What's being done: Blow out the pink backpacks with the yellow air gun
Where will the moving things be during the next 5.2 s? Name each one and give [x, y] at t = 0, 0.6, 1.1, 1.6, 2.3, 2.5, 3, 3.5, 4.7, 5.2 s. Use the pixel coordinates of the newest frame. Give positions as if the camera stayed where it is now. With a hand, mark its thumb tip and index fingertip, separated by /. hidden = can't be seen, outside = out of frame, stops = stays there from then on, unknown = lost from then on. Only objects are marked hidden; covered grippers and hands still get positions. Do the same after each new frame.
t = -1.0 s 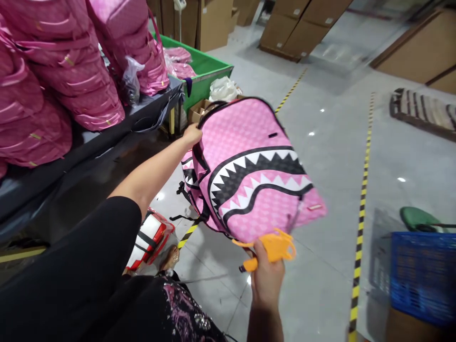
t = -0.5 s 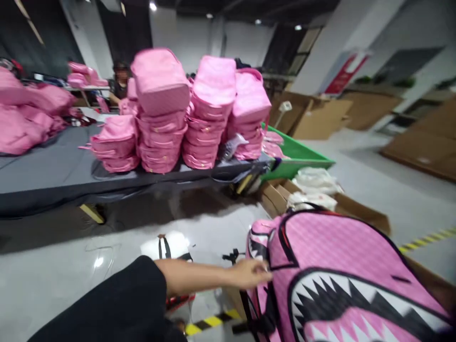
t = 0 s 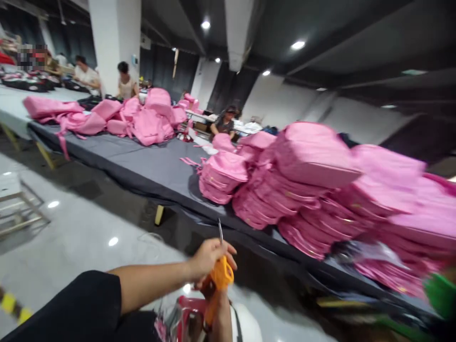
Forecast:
yellow air gun: [222, 275] [202, 167] [191, 148] [184, 148] [187, 150] [195, 150] [186, 146] [197, 144] [181, 166] [172, 171]
pink patterned backpack: [151, 126] [151, 126] [151, 126] [169, 117] [176, 136] [178, 138] [179, 143] [177, 139] [181, 141] [185, 148]
left hand: [233, 247]/[237, 256] [152, 170]/[153, 170] [166, 141]/[166, 141] [182, 135]/[181, 136] [165, 148]/[164, 142] [164, 145]/[164, 149] [168, 152]/[169, 157] [174, 156]/[178, 152] [169, 147]/[170, 149] [171, 154]/[174, 158]
right hand: [210, 268]/[188, 263] [203, 165]/[198, 168] [187, 146]/[188, 152] [182, 146]/[178, 153] [187, 147]/[186, 154] [194, 147]/[193, 154] [186, 144]/[188, 150] [193, 145]/[196, 150] [181, 164]/[181, 169] [170, 170]/[171, 174]

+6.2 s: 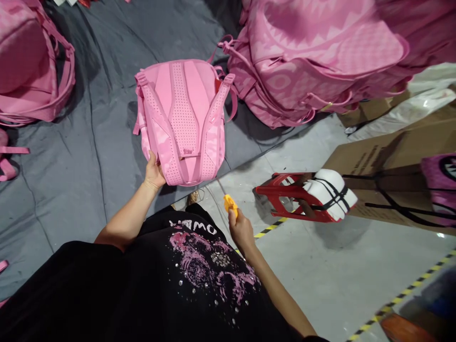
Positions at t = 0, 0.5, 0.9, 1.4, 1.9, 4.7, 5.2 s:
yellow air gun: [230, 204] [208, 196] [207, 190] [224, 174] [205, 195] hidden [217, 168]
pink patterned backpack: [182, 121] [188, 121] [184, 119] [204, 101] [163, 151] hidden [199, 143]
left hand: [150, 148]/[170, 148] [195, 180]/[187, 158] [200, 164]/[210, 145] [238, 76]/[247, 81] [146, 200]/[122, 189] unknown
right hand: [229, 207]/[228, 210] [208, 198]/[208, 200] [209, 191]/[206, 195] [222, 178]/[220, 178] [210, 199]/[211, 198] unknown

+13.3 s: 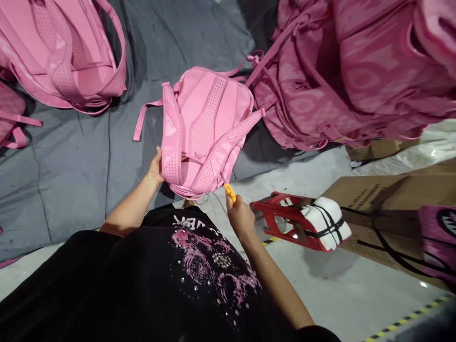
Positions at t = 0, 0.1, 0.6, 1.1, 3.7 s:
yellow air gun: [230, 193] [231, 196] [240, 227] [220, 215] [226, 195]
pink patterned backpack: [207, 131] [207, 130] [210, 130] [206, 134] [195, 139]
left hand: [158, 143]/[181, 150] [158, 143]/[181, 149] [165, 144]/[185, 149] [194, 187]/[203, 166] [201, 125]/[203, 128]
right hand: [227, 199]/[232, 203] [228, 200]/[233, 204] [232, 225]/[235, 229] [218, 221]/[222, 223] [228, 189]/[240, 197]

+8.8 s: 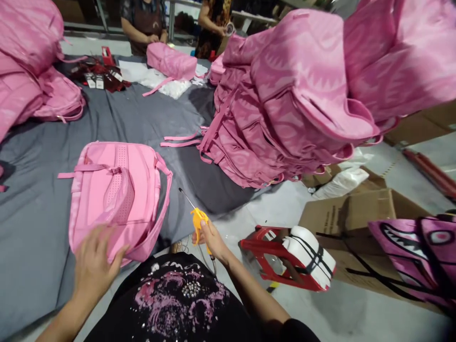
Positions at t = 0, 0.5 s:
yellow air gun: [199, 223] [162, 229]
left hand: [128, 247]/[119, 227] [115, 228]/[109, 219]
right hand: [198, 220]/[193, 223] [157, 230]/[160, 230]

